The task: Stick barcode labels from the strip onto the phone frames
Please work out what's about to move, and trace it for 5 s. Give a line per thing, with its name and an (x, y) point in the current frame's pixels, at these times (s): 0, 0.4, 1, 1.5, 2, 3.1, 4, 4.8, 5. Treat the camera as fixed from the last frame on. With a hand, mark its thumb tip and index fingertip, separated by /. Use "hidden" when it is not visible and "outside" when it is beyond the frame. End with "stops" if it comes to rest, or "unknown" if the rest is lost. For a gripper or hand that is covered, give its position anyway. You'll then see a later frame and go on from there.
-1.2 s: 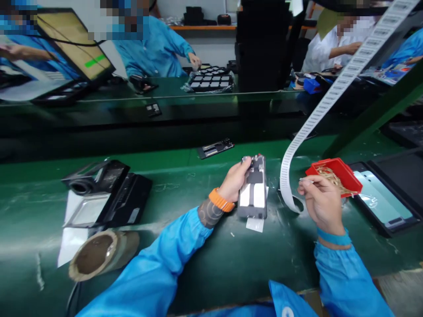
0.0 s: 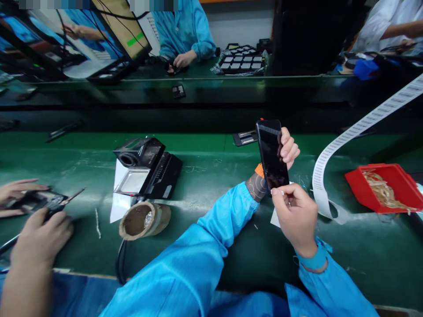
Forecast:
black phone frame: (272, 157) (287, 155) (243, 93) (230, 91) stops
black phone frame: (360, 126) (360, 126) (360, 126) (360, 126) hidden (303, 183) (298, 182) (303, 189) (304, 191)
long barcode label strip: (362, 126) (362, 126) outside outside outside (416, 92) stops
left hand: (282, 135)/(284, 144) (260, 130)/(275, 141) (268, 84)/(263, 87) unknown
right hand: (275, 189)/(275, 196) (301, 185)/(307, 171) (341, 172)/(328, 171) (349, 176)/(343, 176) (350, 173)/(348, 166) (316, 179)/(313, 178) (312, 184)/(312, 191) (306, 182)/(303, 184) (308, 183)/(306, 186)

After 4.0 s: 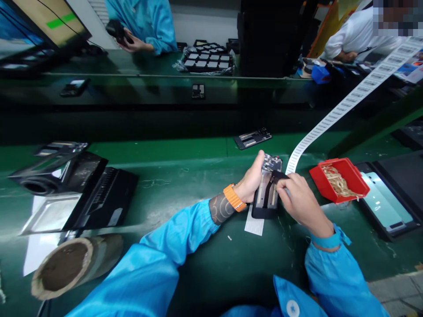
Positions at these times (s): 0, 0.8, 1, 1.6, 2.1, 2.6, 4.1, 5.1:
black phone frame: (267, 188) (268, 196) (267, 197) (260, 183) (262, 189) (270, 196) (253, 168) (270, 167)
long barcode label strip: (347, 104) (347, 104) (347, 104) (347, 104) (347, 104) (361, 89) (325, 122) (325, 122)
tan adhesive backing strips: hidden (274, 189) (274, 191) (350, 176) hidden hidden hidden hidden
left hand: (263, 147)/(283, 172) (274, 158)/(283, 183) (278, 158)/(286, 185) (261, 147)/(278, 166) (271, 158)/(280, 178) (276, 164)/(295, 188) (255, 148)/(269, 147) (245, 148)/(247, 148)
right hand: (281, 188)/(281, 195) (274, 187)/(271, 190) (276, 188)/(274, 191) (356, 176)/(361, 186) (351, 180)/(354, 182) (300, 185)/(297, 181) (250, 199)/(254, 204) (288, 173)/(284, 168)

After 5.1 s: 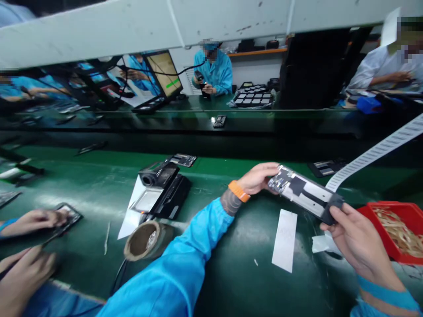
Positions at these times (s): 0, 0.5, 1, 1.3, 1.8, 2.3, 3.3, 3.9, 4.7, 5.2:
black phone frame: (304, 194) (268, 149) (245, 121) stops
black phone frame: (327, 167) (327, 167) (327, 167) (319, 155) (312, 217) (303, 209) (306, 214) (305, 224) (292, 206) (292, 206)
long barcode label strip: (377, 151) outside outside outside (403, 138) stops
tan adhesive backing strips: hidden hidden hidden hidden hidden hidden (312, 219) (307, 223) outside hidden
right hand: (325, 203)/(321, 197) (341, 215)/(329, 210) (332, 214)/(326, 213) (335, 211)/(331, 208) (324, 202)/(321, 205) (318, 211)/(314, 206) (316, 212)/(315, 212) (309, 212)/(307, 217) outside outside

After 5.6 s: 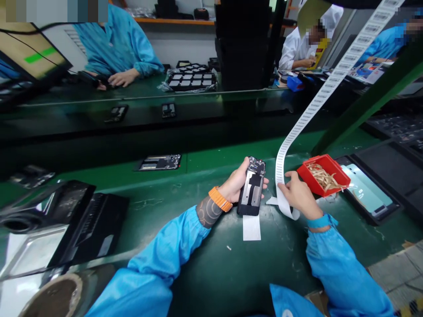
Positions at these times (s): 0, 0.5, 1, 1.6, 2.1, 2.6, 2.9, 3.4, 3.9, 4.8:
black phone frame: (252, 187) (257, 191) (259, 195) (254, 195) (238, 175) (240, 174) (219, 159) (231, 201) (235, 205) (241, 206)
long barcode label strip: (325, 92) (318, 94) (313, 101) (294, 132) stops
white sticker sheet: (252, 225) (252, 225) (252, 225) (252, 225) (252, 225) (252, 225) (252, 225) (251, 215) (252, 217) (253, 235)
small barcode label: hidden hidden (282, 182) (306, 171) (239, 211) (239, 207) hidden hidden hidden hidden
left hand: (247, 158)/(266, 173) (253, 159)/(281, 181) (252, 161)/(283, 178) (257, 166)/(261, 177) (244, 157)/(252, 160) (238, 154)/(246, 161) (191, 140)/(215, 143) (236, 191)/(251, 188) (237, 174)/(254, 195) (225, 165)/(265, 185)
right hand: (278, 183)/(283, 176) (283, 182)/(281, 177) (288, 182)/(284, 184) (304, 175)/(308, 175) (239, 207)/(246, 211) (241, 203)/(252, 207) (257, 196)/(258, 188) (258, 193)/(260, 191) (261, 191)/(262, 194) (266, 189)/(272, 178)

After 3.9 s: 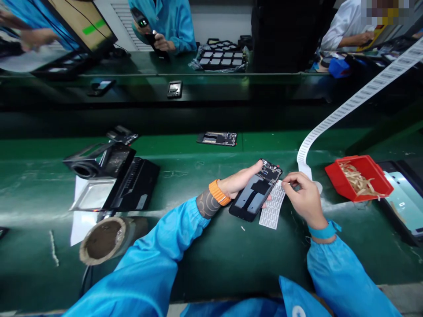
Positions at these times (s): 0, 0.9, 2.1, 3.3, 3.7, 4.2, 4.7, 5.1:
black phone frame: (256, 190) (264, 192) (269, 195) (266, 171) (283, 176) (232, 90) (216, 87) (216, 87)
black phone frame: (218, 138) (218, 138) (218, 138) (218, 138) (218, 138) (218, 138) (218, 138) (270, 130)
long barcode label strip: (354, 102) (354, 102) (354, 102) (354, 102) (354, 102) (394, 63) (412, 58) outside
white sticker sheet: (273, 204) (273, 222) (265, 217) stops
left hand: (263, 159)/(276, 184) (252, 149)/(292, 175) (284, 162)/(287, 181) (271, 159)/(266, 154) (286, 170)/(288, 163) (242, 93)/(240, 93) (251, 119)/(248, 105) (262, 142)/(261, 134)
right hand: (284, 182)/(284, 185) (292, 180)/(299, 170) (277, 188)/(282, 198) (274, 191)/(273, 190) (280, 193)/(282, 199) (321, 179)/(318, 179) unknown

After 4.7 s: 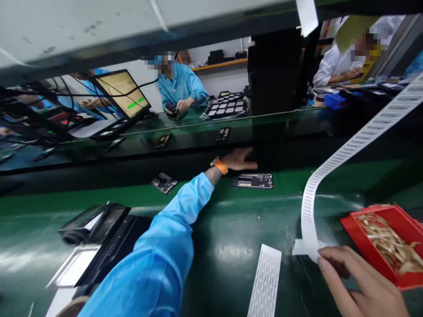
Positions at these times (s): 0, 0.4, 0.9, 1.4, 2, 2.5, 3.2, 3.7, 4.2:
black phone frame: (253, 180) (259, 177) (295, 269) (291, 263) (275, 254) (275, 256) (270, 243) (278, 265) (278, 262)
long barcode label strip: (380, 131) (401, 125) (344, 177) stops
left hand: (249, 160)/(246, 146) (261, 186)/(259, 176) (294, 277)/(300, 238) (298, 272)/(296, 242) (285, 236)/(285, 227) (284, 238)/(289, 231) (257, 199)/(278, 222) (270, 212)/(286, 247) (267, 207)/(287, 237)

